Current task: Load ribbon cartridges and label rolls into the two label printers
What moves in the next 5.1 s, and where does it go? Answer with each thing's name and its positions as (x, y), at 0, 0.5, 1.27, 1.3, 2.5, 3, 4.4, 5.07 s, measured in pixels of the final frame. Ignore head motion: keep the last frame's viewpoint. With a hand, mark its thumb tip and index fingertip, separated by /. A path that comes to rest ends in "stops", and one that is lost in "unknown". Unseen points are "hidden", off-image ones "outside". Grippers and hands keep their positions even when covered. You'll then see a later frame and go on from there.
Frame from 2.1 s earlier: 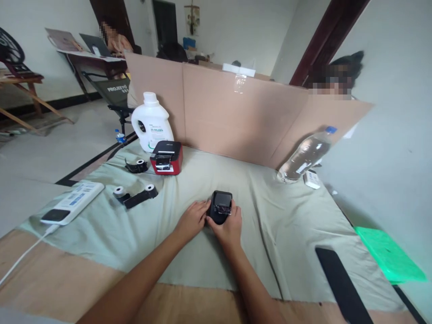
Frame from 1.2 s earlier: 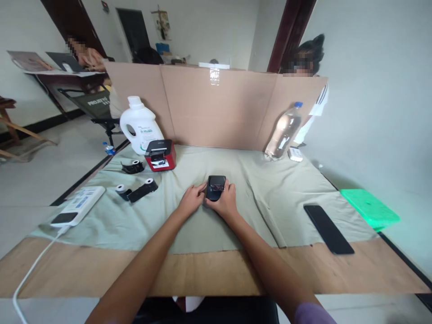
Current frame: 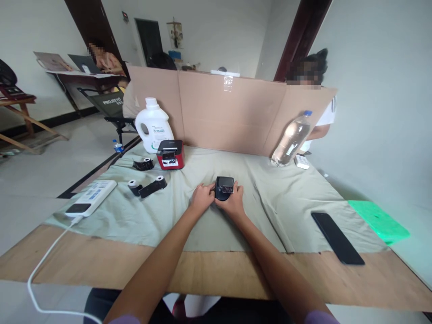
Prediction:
black ribbon roll with white core: hidden hidden (225, 188) (225, 188) (212, 172) (177, 185) stops
black ribbon roll with white core: (161, 183) (161, 183) (161, 183) (161, 183) (161, 183) (161, 183) (220, 180) (223, 184)
left hand: (211, 192)/(218, 184) (210, 192)/(217, 185) (213, 191)/(217, 177) (213, 190)/(217, 176) (211, 175)/(207, 173) (179, 188)/(172, 185) (220, 186)/(213, 178) (225, 196)/(226, 185)
right hand: (215, 199)/(234, 180) (214, 199)/(237, 178) (215, 198)/(238, 180) (215, 198)/(238, 180) (216, 198)/(238, 180) (217, 196)/(237, 180) (224, 178)/(217, 177) (226, 180)/(222, 178)

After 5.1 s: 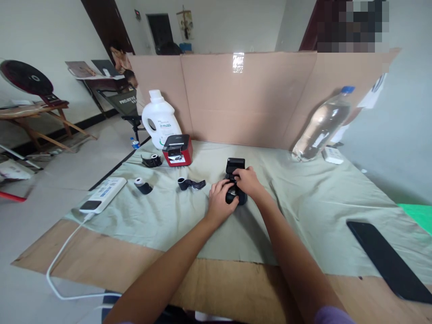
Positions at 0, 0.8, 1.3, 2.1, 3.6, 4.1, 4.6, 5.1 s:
left hand: (235, 196)/(236, 184) (232, 192)/(238, 187) (232, 192)/(238, 186) (226, 186)/(226, 175) (223, 189)/(229, 180) (223, 189)/(229, 180) (223, 189)/(229, 180) (223, 189)/(225, 179)
right hand: (237, 178)/(232, 175) (241, 169)/(241, 163) (233, 179)/(238, 170) (240, 182)/(236, 176) unknown

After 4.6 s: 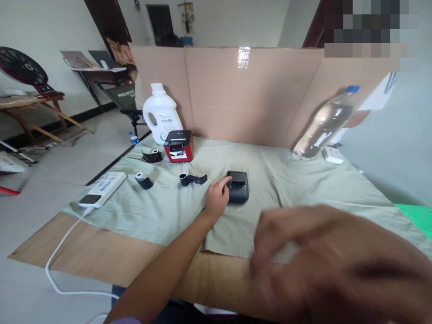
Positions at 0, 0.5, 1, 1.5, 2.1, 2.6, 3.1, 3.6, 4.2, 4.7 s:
small black label printer: (238, 186) (236, 186) (234, 185) (284, 167) (303, 166) stops
red and black label printer: (179, 146) (179, 146) (179, 146) (179, 146) (179, 146) (179, 146) (183, 138) (240, 176) stops
left hand: (225, 186)/(231, 177) (225, 186)/(227, 176) (220, 188)/(226, 176) (223, 190)/(229, 179) (225, 189)/(230, 180) (164, 145)/(160, 142) (168, 139)/(170, 136) (230, 181)/(225, 166) (228, 187)/(224, 170) (227, 186)/(227, 175)
right hand: (322, 280)/(279, 289) (243, 181)/(241, 172) (226, 196)/(247, 181) (276, 176)/(293, 168) (295, 170)/(320, 166) (198, 155)/(204, 142) unknown

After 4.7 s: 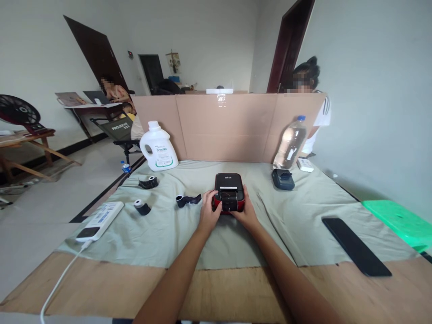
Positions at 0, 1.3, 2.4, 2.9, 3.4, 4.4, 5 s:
black ribbon roll with white core: (181, 201) (181, 201) (181, 201) (181, 201) (181, 201) (231, 185) (229, 191)
black ribbon roll with white core: hidden (228, 198) (224, 184) (165, 182) (169, 194) stops
right hand: (228, 208)/(244, 184) (228, 209)/(243, 185) (227, 187)/(224, 185) (165, 184)/(160, 180) (175, 190)/(169, 183) (233, 180)/(230, 180) (228, 183)/(229, 185)

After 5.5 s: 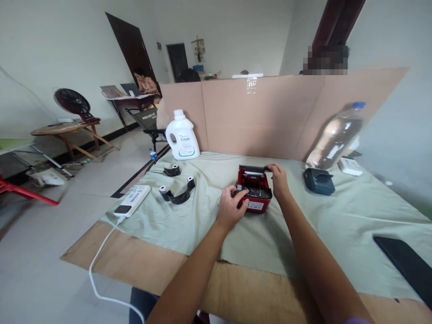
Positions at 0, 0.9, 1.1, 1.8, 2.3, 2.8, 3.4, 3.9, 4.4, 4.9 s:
left hand: (247, 200)/(247, 190) (245, 197)/(246, 186) (245, 198)/(246, 187) (245, 198)/(244, 187) (243, 198)/(240, 183) (242, 196)/(241, 183) (242, 196)/(244, 184) (242, 196)/(242, 183) stops
right hand: (269, 167)/(264, 168) (267, 186)/(269, 169) (267, 186)/(267, 170) (268, 184)/(266, 171) stops

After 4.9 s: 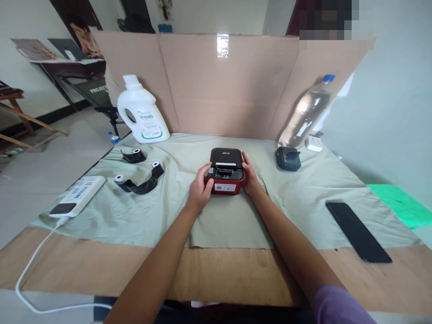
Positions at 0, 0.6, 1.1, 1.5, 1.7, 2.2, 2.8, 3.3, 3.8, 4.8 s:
small black label printer: (288, 158) (288, 158) (288, 158) (288, 158) (288, 158) (288, 158) (288, 158) (284, 157) (235, 172) (232, 178)
red and black label printer: (226, 171) (226, 171) (226, 171) (209, 160) (178, 137) (163, 146) stops
left hand: (211, 178)/(210, 164) (211, 178)/(209, 164) (213, 175)/(209, 161) (194, 163)/(196, 151) (162, 141)/(166, 130) (147, 147)/(151, 138) (231, 197)/(234, 186) (235, 205)/(234, 189) (225, 201)/(227, 197) (217, 196)/(220, 192)
right hand: (242, 163)/(241, 151) (241, 163)/(241, 152) (243, 172)/(238, 159) (210, 174)/(218, 148) (176, 149)/(184, 125) (163, 154)/(165, 137) (292, 164)/(309, 157) (275, 160)/(291, 155) (227, 180)/(248, 170) (224, 187)/(247, 172)

